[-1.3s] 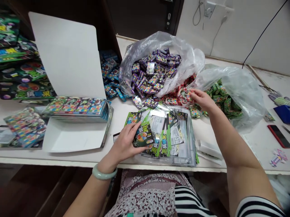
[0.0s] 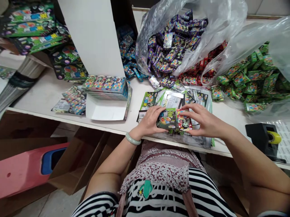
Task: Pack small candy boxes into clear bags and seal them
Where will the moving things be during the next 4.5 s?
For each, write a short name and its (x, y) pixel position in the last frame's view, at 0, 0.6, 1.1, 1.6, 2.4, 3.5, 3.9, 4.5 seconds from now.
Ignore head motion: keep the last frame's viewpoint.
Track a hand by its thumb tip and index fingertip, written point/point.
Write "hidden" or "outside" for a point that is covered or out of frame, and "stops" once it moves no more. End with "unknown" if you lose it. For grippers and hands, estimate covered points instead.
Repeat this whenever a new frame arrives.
green and black printed bag: (165, 119) (166, 121) (164, 117) (164, 120) (160, 116) (157, 113) (162, 117) (151, 114)
red candy box: (184, 120) (183, 120) (182, 117) (177, 118) hidden hidden hidden hidden
purple candy box: hidden hidden hidden hidden hidden (179, 99) (177, 115) hidden
left hand: (167, 131)/(167, 108) (166, 132)/(168, 110) (167, 130)/(166, 107) (167, 132)/(167, 108) (164, 128)/(160, 106) (162, 124)/(156, 101) (166, 130)/(163, 105) (158, 127)/(149, 100)
right hand: (186, 129)/(178, 116) (186, 127)/(178, 116) (182, 127)/(177, 113) (176, 130)/(174, 111) (170, 111)/(168, 103) (180, 104)/(180, 86) (176, 117)/(172, 103) (153, 90)/(152, 90)

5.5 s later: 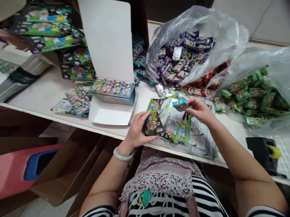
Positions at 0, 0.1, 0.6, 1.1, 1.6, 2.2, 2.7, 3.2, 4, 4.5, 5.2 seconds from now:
green and black printed bag: (152, 124) (155, 125) (166, 127) (171, 133) (173, 133) (171, 132) (171, 131) (174, 132) (185, 154) (183, 153) (185, 158)
blue candy box: (180, 104) (184, 112) (188, 118) (190, 136) (189, 134) (191, 130) (190, 132) (187, 132) (184, 135) (187, 135) (188, 141)
left hand: (159, 136)/(151, 111) (161, 137)/(154, 112) (169, 139)/(166, 115) (171, 148)/(176, 122) (173, 147)/(176, 122) (173, 147)/(174, 120) (173, 145)/(174, 120) (174, 146)/(176, 121) (185, 148)/(178, 130) (180, 148)/(175, 133) (184, 142)/(182, 140)
right hand: (183, 109)/(185, 105) (190, 113)/(189, 111) (186, 126)/(189, 114) (193, 145)/(186, 132) (191, 141)/(184, 129) (192, 139)/(189, 126) (192, 141)/(187, 128) (187, 142)/(182, 126) (193, 144)/(190, 137) (193, 145)/(197, 135) (192, 143)/(195, 143)

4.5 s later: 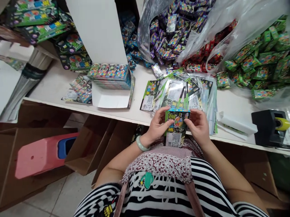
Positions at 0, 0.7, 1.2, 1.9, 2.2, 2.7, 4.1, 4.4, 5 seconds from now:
green and black printed bag: (176, 127) (175, 127) (170, 126) (189, 125) (193, 125) (191, 125) (197, 122) (176, 124) (171, 123)
blue candy box: (179, 110) (178, 114) (177, 116) hidden hidden hidden hidden hidden hidden
white, nearly empty sticker sheet: (237, 126) (237, 126) (237, 126) (237, 126) (229, 123) (239, 117) (226, 123) stops
left hand: (173, 122)/(168, 109) (173, 114)/(172, 113) (169, 116)/(169, 117) (169, 109)/(166, 108) (172, 109)/(168, 108) (170, 109)/(167, 107) (181, 110)/(178, 110) (175, 110)/(175, 111) (178, 110)/(174, 109)
right hand: (186, 119)/(190, 110) (183, 115)/(185, 116) (182, 118)/(182, 117) (222, 121)/(220, 119) (235, 130)/(231, 119) (247, 113)/(243, 108) (215, 99)/(216, 103) (176, 107)/(180, 110) (174, 106)/(180, 107)

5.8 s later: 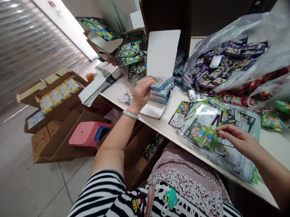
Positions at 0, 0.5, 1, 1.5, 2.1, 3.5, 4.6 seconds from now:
green and black printed bag: (199, 125) (199, 125) (201, 124) (216, 120) (215, 126) (217, 160) (217, 160)
left hand: (151, 89)/(154, 84) (159, 94)/(160, 86) (200, 135)/(195, 116) (202, 123)/(208, 117) (208, 123)/(201, 117) (216, 141)/(218, 140) (215, 142)/(217, 142)
right hand: (217, 131)/(215, 131) (237, 124)/(235, 124) (200, 123)/(205, 109) (220, 122)/(220, 124) (217, 134)/(216, 128) (232, 149)/(235, 150) (225, 146)/(226, 148)

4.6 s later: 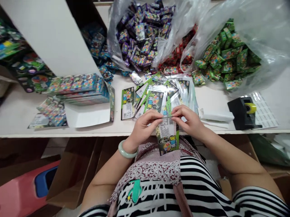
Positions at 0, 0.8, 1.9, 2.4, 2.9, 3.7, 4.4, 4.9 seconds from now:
green and black printed bag: (168, 135) (172, 129) (169, 130) (166, 131) (166, 131) (148, 110) (154, 106) (154, 106)
white, nearly empty sticker sheet: (216, 115) (214, 114) (212, 117) (212, 117) (212, 117) (212, 117) outside hidden
left hand: (161, 121)/(163, 119) (160, 114)/(158, 113) (161, 114)/(161, 114) (159, 114)/(159, 116) (164, 117)/(158, 115) (129, 102)/(126, 99) unknown
right hand: (171, 118)/(172, 119) (207, 115)/(206, 112) (219, 88)/(217, 91) (159, 112)/(167, 112) (159, 111)/(166, 111) (200, 95)/(198, 92) outside (271, 108)/(276, 109)

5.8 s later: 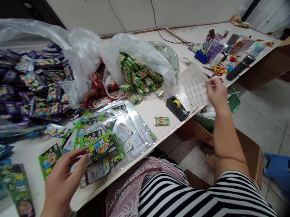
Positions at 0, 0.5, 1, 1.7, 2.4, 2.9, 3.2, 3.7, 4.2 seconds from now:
sheet of oval stickers: (194, 87) (130, 146) (131, 158) (132, 161) (128, 162) (137, 159) (136, 160) (135, 161) (128, 164)
left hand: (92, 154)/(89, 148) (117, 130)/(104, 119) unknown
right hand: (205, 86)/(204, 84) (145, 137)/(147, 126) (138, 134)/(137, 131) (140, 139)/(139, 139) (136, 140)/(139, 138) (136, 140)/(139, 137) (138, 139)/(139, 137) (139, 139)/(140, 138) (140, 140)/(141, 139)

